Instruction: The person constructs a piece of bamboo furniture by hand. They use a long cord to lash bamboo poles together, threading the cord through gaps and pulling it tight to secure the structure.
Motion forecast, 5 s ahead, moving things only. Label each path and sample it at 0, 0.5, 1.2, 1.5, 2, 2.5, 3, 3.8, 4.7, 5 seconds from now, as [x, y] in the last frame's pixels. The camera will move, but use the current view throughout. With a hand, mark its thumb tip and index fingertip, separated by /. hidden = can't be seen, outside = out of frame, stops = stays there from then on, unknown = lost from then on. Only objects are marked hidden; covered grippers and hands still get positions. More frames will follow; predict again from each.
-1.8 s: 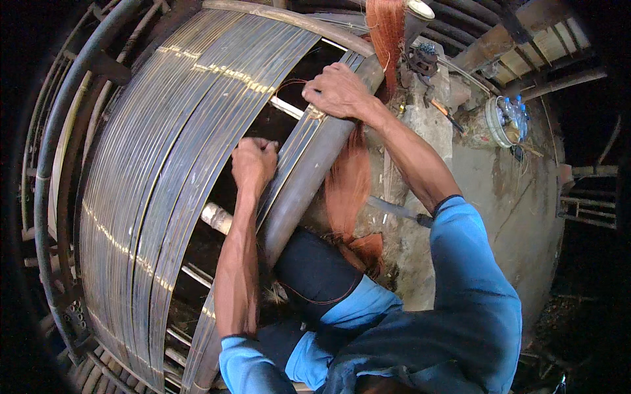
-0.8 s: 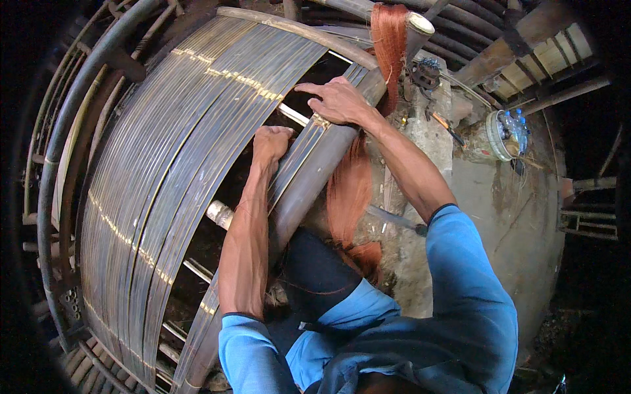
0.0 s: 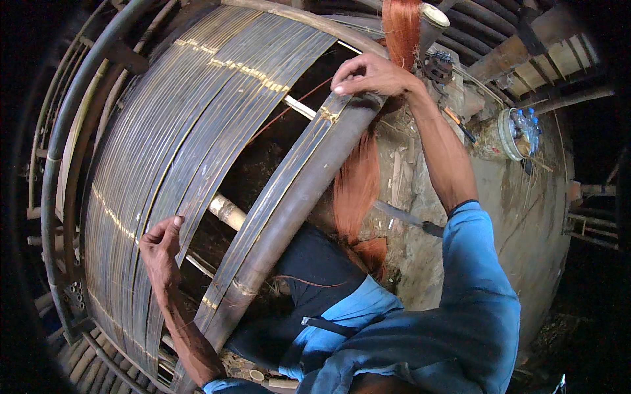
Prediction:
thin orange cord: [268, 125] [312, 114] [414, 102] [410, 106] [388, 123] [327, 118] [327, 118] [351, 130] [346, 152] [329, 116]
left hand: [180, 219]/[183, 220] [301, 117]/[299, 123] [330, 151]/[291, 120] [309, 127]/[288, 125] [350, 162]/[310, 109] [361, 108]/[338, 76] [372, 122]/[345, 81] [331, 181]/[291, 136] [282, 158]/[260, 146] [213, 221]/[200, 212]
right hand: [339, 91]/[336, 88] [319, 106]/[307, 104] [584, 155]/[571, 137] [613, 222]/[604, 199] [485, 203]/[498, 180] [350, 78]/[351, 65] [351, 74]/[356, 71] [367, 148]/[365, 164] [359, 165]/[370, 178] [322, 101]/[325, 88]

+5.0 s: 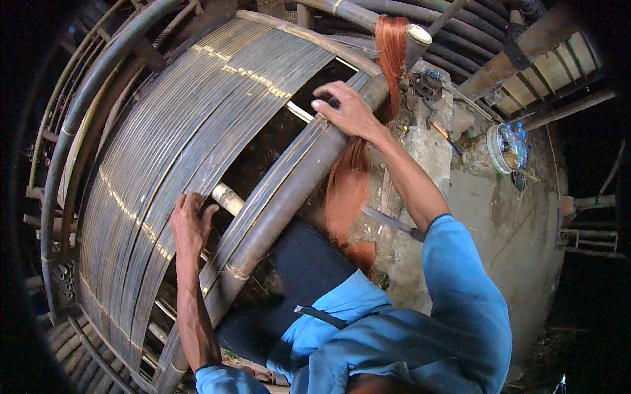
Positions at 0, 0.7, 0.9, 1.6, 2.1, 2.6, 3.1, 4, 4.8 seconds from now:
thin orange cord: [321, 122] [324, 119] [320, 123] [323, 135] [251, 165] [274, 128] [302, 112] [390, 132] [321, 116]
long gray bamboo slat: [214, 174] [245, 196] [239, 201] [235, 205] [235, 205] [235, 205] [235, 205] [244, 207] [241, 204]
left hand: [210, 210]/[200, 201] [212, 247]/[204, 242] [211, 237]/[203, 229] [347, 194]/[330, 152] [301, 185]/[288, 130] [250, 168]/[249, 166] [299, 119]/[304, 123] [285, 138]/[281, 145] [286, 141]/[281, 146]
right hand: [316, 106]/[319, 96] [320, 92]/[330, 87] [320, 112]/[332, 91] [310, 176]/[316, 170] [259, 160]/[248, 142] [324, 97]/[320, 90] [313, 101]/[319, 104] [559, 215]/[558, 228] [332, 101]/[322, 114]

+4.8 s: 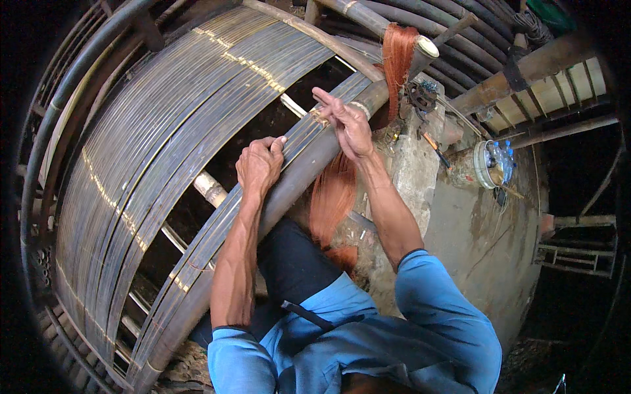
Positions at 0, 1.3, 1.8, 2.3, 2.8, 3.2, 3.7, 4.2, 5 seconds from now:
thin orange cord: [197, 266] [207, 261] [198, 360] [207, 231] [254, 226] [331, 162] [228, 214] [187, 276] [223, 318]
long gray bamboo slat: [230, 200] [194, 237] [194, 237] [194, 237] [194, 237] [191, 241] [189, 250] [185, 259] [144, 338]
left hand: [280, 138]/[274, 143] [271, 239]/[271, 234] [191, 373]/[198, 372] [179, 236]/[180, 235] [162, 256]/[161, 249] [169, 262]/[170, 259] [178, 262]/[181, 261] [180, 264]/[182, 261] [154, 310]/[157, 324]
right hand: [333, 102]/[321, 114] [340, 168]/[343, 159] [235, 359]/[214, 339] [195, 217]/[187, 205] [357, 186]/[337, 202] [572, 216]/[557, 193] [344, 197]/[353, 177] [194, 271]/[208, 271] [268, 370]/[281, 356]

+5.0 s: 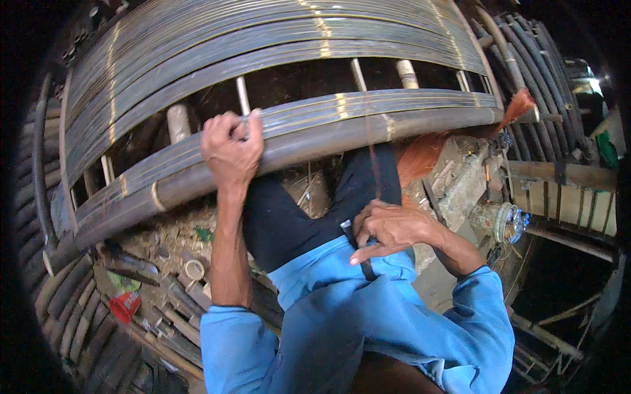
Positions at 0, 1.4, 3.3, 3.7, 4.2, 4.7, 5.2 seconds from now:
thin orange cord: [374, 163] [354, 105] [354, 105] [354, 105] hidden hidden hidden
thin orange cord: [246, 124] [236, 145] [239, 135] [220, 235] [234, 245] [225, 218] [250, 129]
thin orange cord: hidden [96, 214] [96, 214] [96, 214] [96, 214] [104, 246] [103, 210]
left hand: [257, 114]/[240, 134] [221, 102]/[222, 95] [207, 181]/[207, 196] [210, 335]/[209, 334] [141, 254]/[139, 255] [114, 295]/[116, 288] [65, 233]/[62, 222]
right hand: [358, 256]/[369, 248] [253, 99]/[253, 87] [275, 88]/[280, 78] [232, 199]/[246, 176] [247, 255]/[258, 229] [216, 196]/[221, 184] [131, 158]/[130, 146]

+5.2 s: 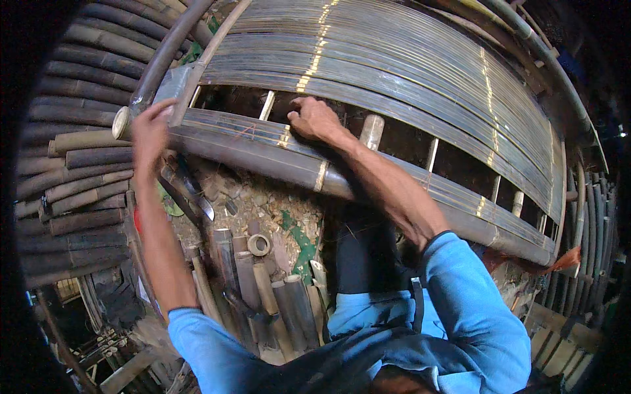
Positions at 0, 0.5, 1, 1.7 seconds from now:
thin orange cord: [237, 133] [251, 131] [263, 123] [197, 189]
left hand: [170, 113]/[174, 101] [256, 110]/[257, 105] [259, 131]/[253, 91] [113, 279]/[116, 297]
right hand: [296, 115]/[296, 104] [272, 111]/[277, 113] [276, 121]/[272, 123] [255, 144]/[255, 138]

